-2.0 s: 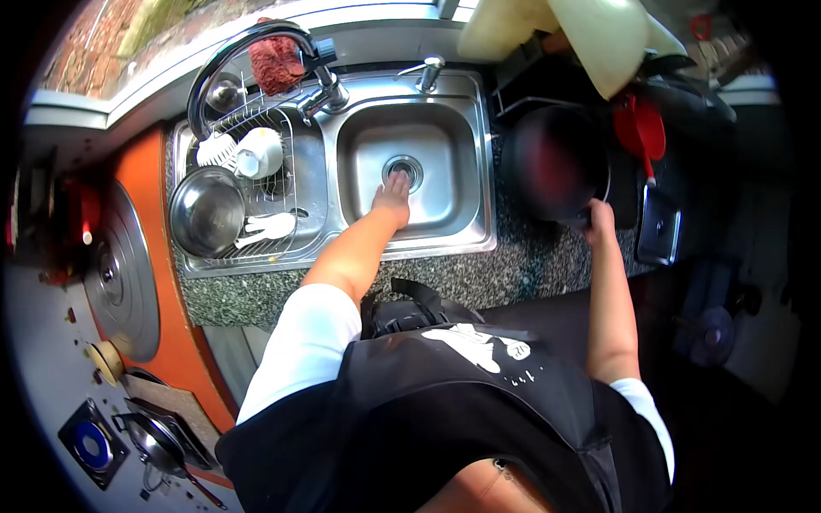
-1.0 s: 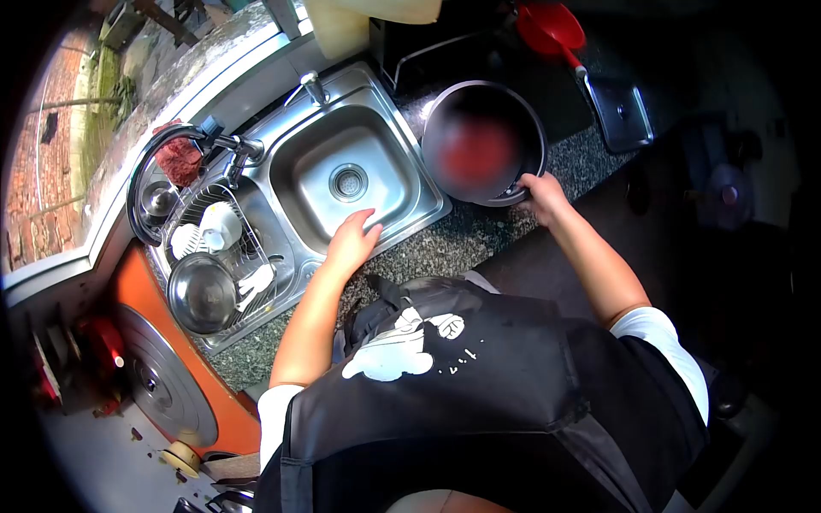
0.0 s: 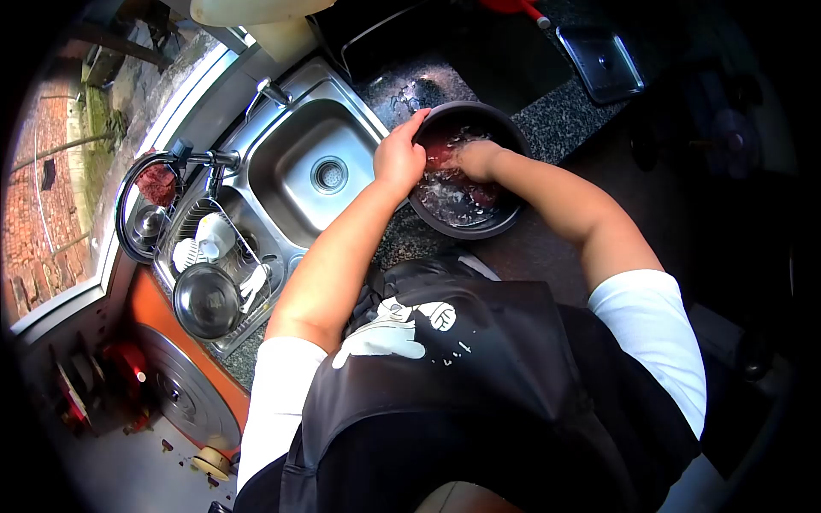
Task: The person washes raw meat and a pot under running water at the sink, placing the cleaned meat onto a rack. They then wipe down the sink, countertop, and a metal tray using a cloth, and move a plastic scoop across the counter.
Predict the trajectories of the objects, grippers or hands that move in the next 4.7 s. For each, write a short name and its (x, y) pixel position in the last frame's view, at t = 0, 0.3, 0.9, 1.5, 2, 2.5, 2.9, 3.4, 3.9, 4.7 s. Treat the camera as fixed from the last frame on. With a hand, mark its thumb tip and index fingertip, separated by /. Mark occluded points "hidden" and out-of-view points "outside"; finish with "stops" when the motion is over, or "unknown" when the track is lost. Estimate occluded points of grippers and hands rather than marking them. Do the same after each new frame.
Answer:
wet red cloth: (459, 163) (469, 189) (458, 173) (448, 175) (442, 196) (425, 192) (441, 204) (466, 125) (476, 127) (441, 175)
left hand: (414, 146)/(426, 110) (415, 148)/(427, 112) (412, 147)/(425, 112) (415, 146)/(434, 112) (419, 145)/(426, 114) (427, 135)/(428, 116) (411, 151)/(421, 117) stops
right hand: (463, 169)/(440, 167) (491, 202)/(464, 199) (478, 179)/(466, 180) (465, 180)/(440, 172) (444, 214)/(439, 188) (413, 153)/(405, 159) (452, 217)/(441, 215) (494, 151)/(490, 139) (497, 163)/(480, 138) (456, 176)/(452, 177)

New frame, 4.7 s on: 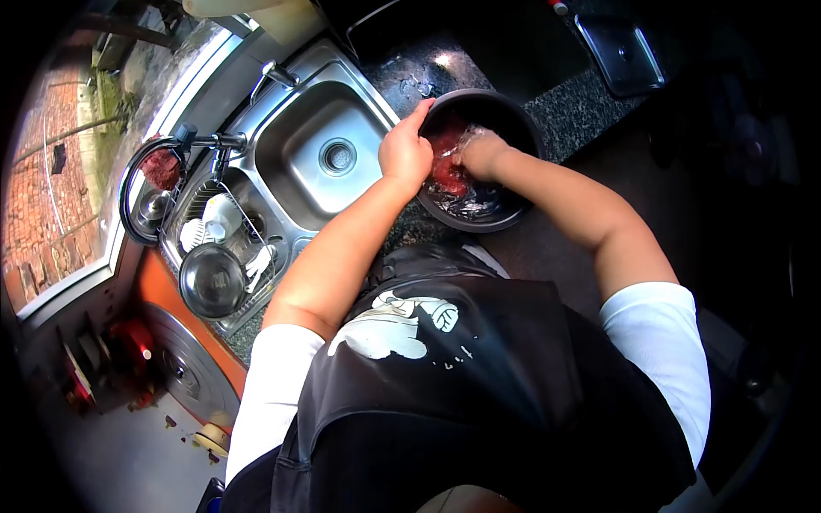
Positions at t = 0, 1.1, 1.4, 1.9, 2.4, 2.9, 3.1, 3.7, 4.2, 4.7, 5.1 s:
wet red cloth: (449, 162) (467, 159) (451, 180) (468, 157) (442, 152) (476, 160) (460, 159) (466, 158) (475, 165) (480, 180) (440, 179)
left hand: (416, 140)/(431, 101) (417, 140)/(425, 102) (419, 138)/(416, 118) (418, 136)/(414, 113) (418, 138)/(420, 110) (418, 138)/(417, 110) (419, 137)/(419, 110) (420, 139)/(422, 110) (421, 139)/(430, 109) (423, 137)/(432, 109) (423, 137)/(439, 105)
right hand: (464, 163)/(461, 164) (493, 179)/(485, 174) (465, 194)/(455, 192) (483, 176)/(481, 169) (439, 145)/(440, 142) (468, 173)/(462, 160) (450, 192)/(437, 184) (453, 192)/(445, 189) (431, 159)/(427, 158) (480, 188)/(477, 187) (435, 157)/(431, 156)

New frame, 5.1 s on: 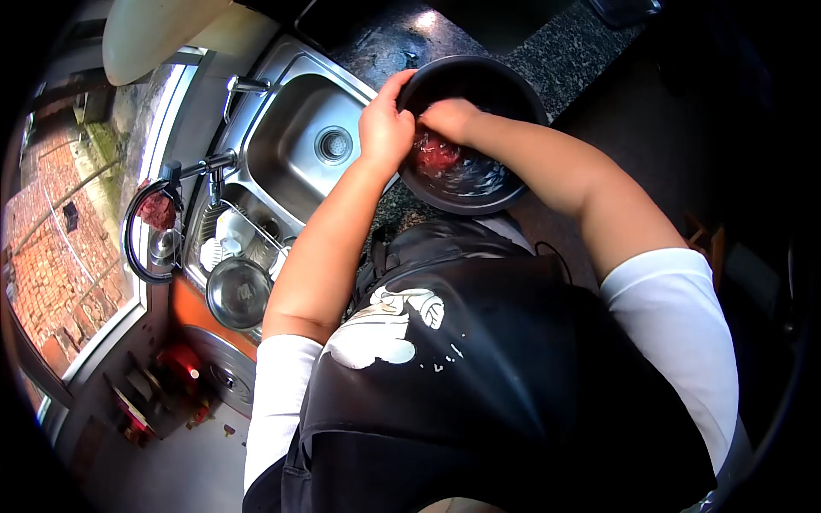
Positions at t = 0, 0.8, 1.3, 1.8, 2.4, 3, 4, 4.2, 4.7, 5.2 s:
wet red cloth: (436, 150) (443, 141) (443, 167) (466, 178) (461, 171) (455, 150) (427, 148) (426, 121) (448, 167) (429, 79)
left hand: (401, 113)/(410, 75) (401, 120)/(413, 73) (403, 117)/(417, 73) (401, 120)/(411, 75) (397, 123)/(405, 77) (396, 124)/(403, 79) (403, 100)/(402, 84) stops
right hand: (425, 128)/(422, 127) (445, 122)/(444, 122) (437, 151)/(428, 148) (469, 170)/(453, 172) (471, 155)/(462, 155) (455, 165)/(457, 140) (406, 103)/(399, 113) (416, 91)/(406, 99) (458, 195)/(464, 182) (466, 94)/(455, 89)

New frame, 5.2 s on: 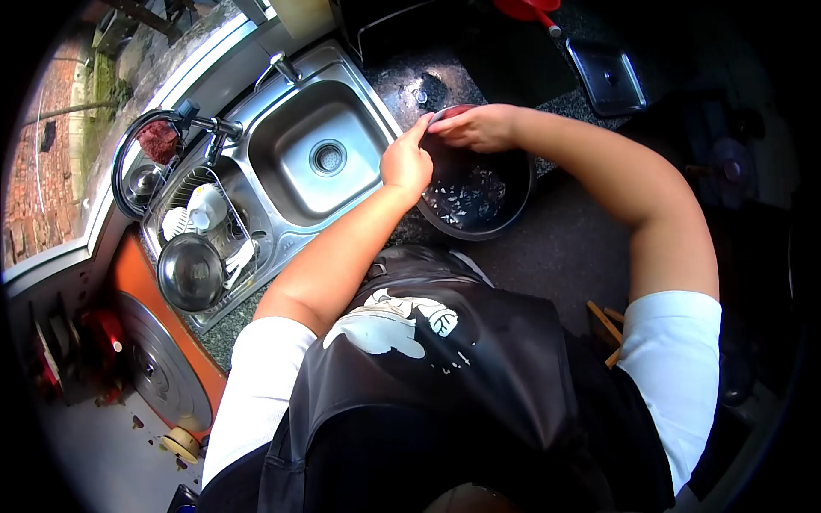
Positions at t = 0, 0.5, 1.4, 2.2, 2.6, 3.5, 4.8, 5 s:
black pot: (473, 173) (471, 171) (473, 171) (472, 172) (466, 171) (477, 178) (408, 146) (400, 145)
wet red cloth: (452, 118) (494, 155) (454, 179) (452, 178) (433, 162) (485, 165) (403, 132) (381, 132)
metal sink strainer: (327, 158) (327, 158) (327, 158) (327, 158) (327, 158) (321, 155) (299, 206) (299, 206)
left hand: (418, 149)/(430, 116) (418, 154)/(430, 118) (417, 149)/(435, 114) (417, 150)/(432, 116) (417, 131)/(415, 113) (345, 173)/(344, 169) (379, 186)/(382, 164) (376, 186)/(377, 170)
right hand: (479, 138)/(469, 132) (517, 178)/(513, 169) (472, 186)/(450, 156) (464, 196)/(473, 180) (439, 148)/(431, 163) (503, 155)/(507, 154) (408, 113)/(423, 106) (384, 109)/(398, 106)

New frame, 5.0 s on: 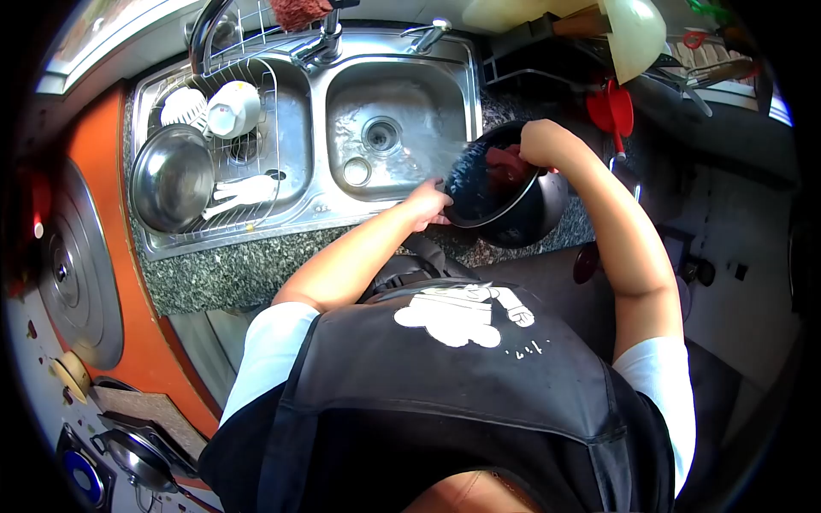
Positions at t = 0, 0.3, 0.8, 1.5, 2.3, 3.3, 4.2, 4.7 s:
black pot: (504, 182) (491, 188) (472, 184) (490, 164) (507, 186) (494, 172) (489, 176) (490, 185)
wet red cloth: (507, 167) (458, 148) (414, 130) (493, 147) (523, 191) (510, 179) (504, 184) (504, 190)
metal sink strainer: (357, 171) (357, 171) (357, 171) (357, 171) (381, 135) (383, 133) (392, 144) (344, 110)
left hand: (449, 198)/(449, 181) (451, 202)/(455, 199) (460, 198)/(463, 203) (432, 182)/(441, 179) (397, 157)/(384, 138) (400, 146)/(390, 146) (393, 163)/(392, 164) (333, 110)/(335, 103)
right hand: (527, 154)/(534, 158) (464, 146)/(472, 132) (420, 138)/(428, 123) (524, 142)/(532, 149) (551, 210)/(558, 211) (540, 197)/(546, 197) (535, 202)/(540, 199) (534, 210)/(540, 207)

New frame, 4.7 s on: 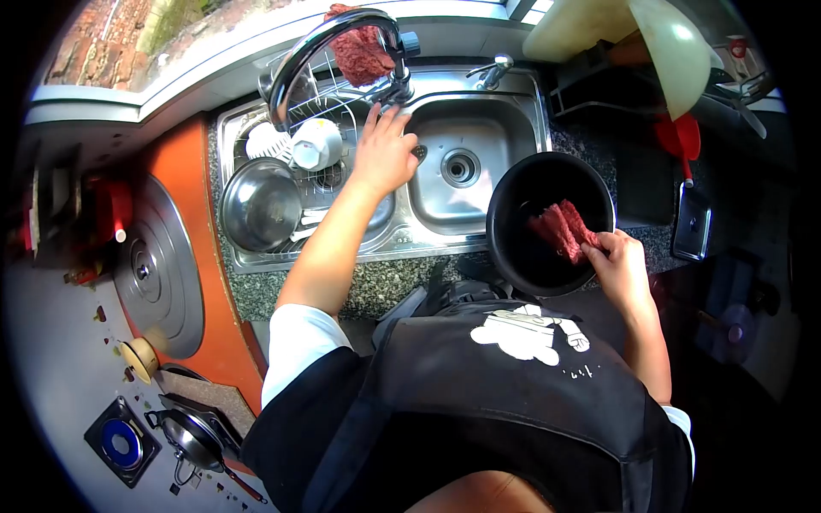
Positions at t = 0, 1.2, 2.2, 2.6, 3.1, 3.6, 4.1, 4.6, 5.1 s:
black pot: (550, 223) (587, 257) (590, 258) (591, 257) (589, 254) (592, 259) (596, 261) (585, 257) (497, 180)
wet red cloth: (563, 228) (598, 259) (601, 260) (602, 259) (599, 257) (600, 260) (604, 262) (594, 257) (512, 182)
metal sink strainer: (417, 153) (441, 187) (415, 185) (425, 180) (400, 192) (468, 185) (449, 166) (426, 183) (409, 168)
curved chrome faucet: (312, 38) (363, 48) (348, 46) (348, 46) (348, 46) (383, 44) (404, 55) stops
left hand: (407, 152)/(408, 145) (417, 184)/(406, 191) (396, 181)/(405, 182) (418, 184)/(430, 185) (387, 180)/(387, 154) (458, 170)/(454, 150) (442, 161)/(434, 149) (413, 184)/(424, 192) (403, 164)/(416, 163)
right hand: (589, 247)/(595, 244) (614, 272)/(613, 266) (617, 276)/(616, 270) (617, 276)/(616, 274) (615, 273)/(614, 272) (614, 275)/(615, 273) (617, 277)/(618, 275) (609, 273)/(610, 268) (530, 193)/(529, 186)

